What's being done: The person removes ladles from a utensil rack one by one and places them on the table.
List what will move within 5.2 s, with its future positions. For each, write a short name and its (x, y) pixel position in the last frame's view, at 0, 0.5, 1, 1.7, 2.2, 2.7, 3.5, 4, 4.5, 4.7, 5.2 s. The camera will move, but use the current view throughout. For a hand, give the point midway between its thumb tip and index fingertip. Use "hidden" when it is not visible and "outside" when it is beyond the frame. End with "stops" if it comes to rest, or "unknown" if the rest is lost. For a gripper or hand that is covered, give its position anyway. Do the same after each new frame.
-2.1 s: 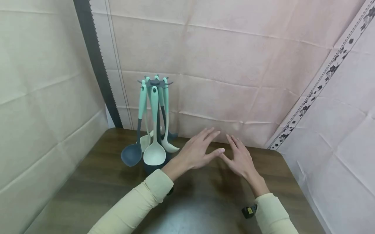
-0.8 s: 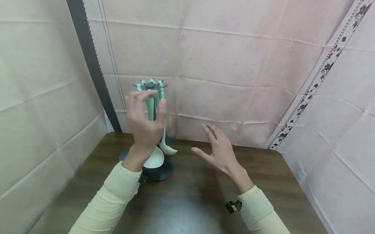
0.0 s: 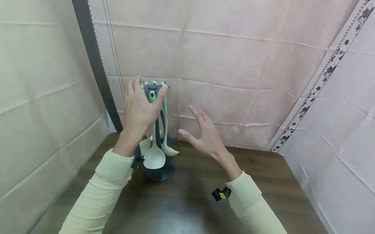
white ladle with mint handle: (166, 125) (166, 125) (166, 125) (166, 125) (160, 126) (164, 128) (167, 127) (169, 128) (172, 127) stops
right hand: (183, 118) (174, 104) (170, 97) (162, 95) (159, 98) (159, 101) (160, 101) (162, 102) stops

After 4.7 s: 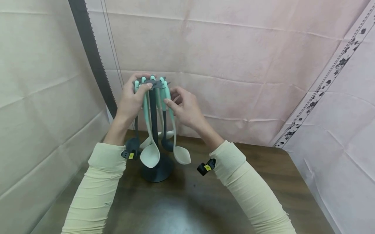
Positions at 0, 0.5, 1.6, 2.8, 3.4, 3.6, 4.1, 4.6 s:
white ladle with mint handle: (174, 125) (175, 125) (178, 124) (186, 127) (195, 130) (198, 131) (204, 136) (205, 139)
right hand: (164, 97) (165, 97) (170, 93) (180, 97) (189, 100) (192, 101) (197, 105) (198, 109)

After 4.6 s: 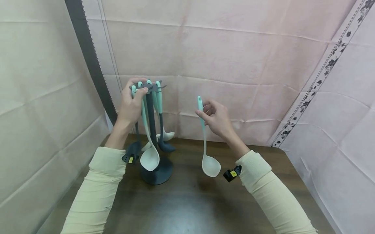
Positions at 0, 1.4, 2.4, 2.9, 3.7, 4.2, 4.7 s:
white ladle with mint handle: (205, 140) (222, 151) (238, 162) (250, 169) (261, 179) (266, 185) (269, 190)
right hand: (197, 111) (214, 121) (231, 130) (243, 136) (255, 146) (258, 151) (260, 158)

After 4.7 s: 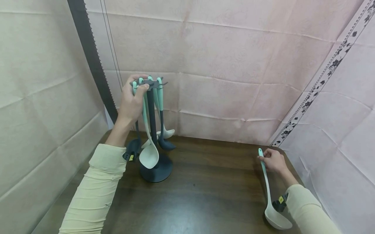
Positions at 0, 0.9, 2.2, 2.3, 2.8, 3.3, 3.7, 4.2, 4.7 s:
white ladle with mint handle: (268, 190) (274, 197) stops
right hand: (259, 158) (263, 168) (264, 170) (264, 170) (266, 167) (263, 160) (260, 157) (257, 150) (252, 147)

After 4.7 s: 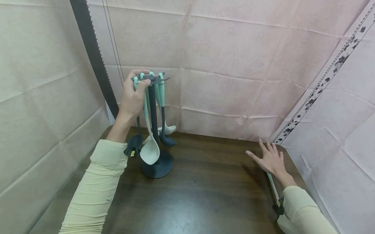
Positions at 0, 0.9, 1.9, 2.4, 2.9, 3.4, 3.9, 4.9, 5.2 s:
left hand: (147, 76) (145, 75) (137, 68) (141, 65) (145, 73) (146, 70) (137, 65) (145, 70) (145, 71)

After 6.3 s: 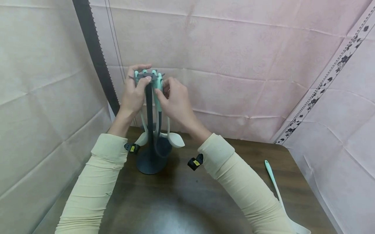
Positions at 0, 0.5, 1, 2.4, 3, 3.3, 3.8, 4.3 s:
dark gray ladle with mint handle: (160, 119) (164, 122) (171, 123) (176, 126) (190, 128) (191, 129) (195, 130) (201, 132)
right hand: (157, 88) (158, 90) (159, 90) (163, 93) (175, 93) (176, 94) (180, 96) (186, 98)

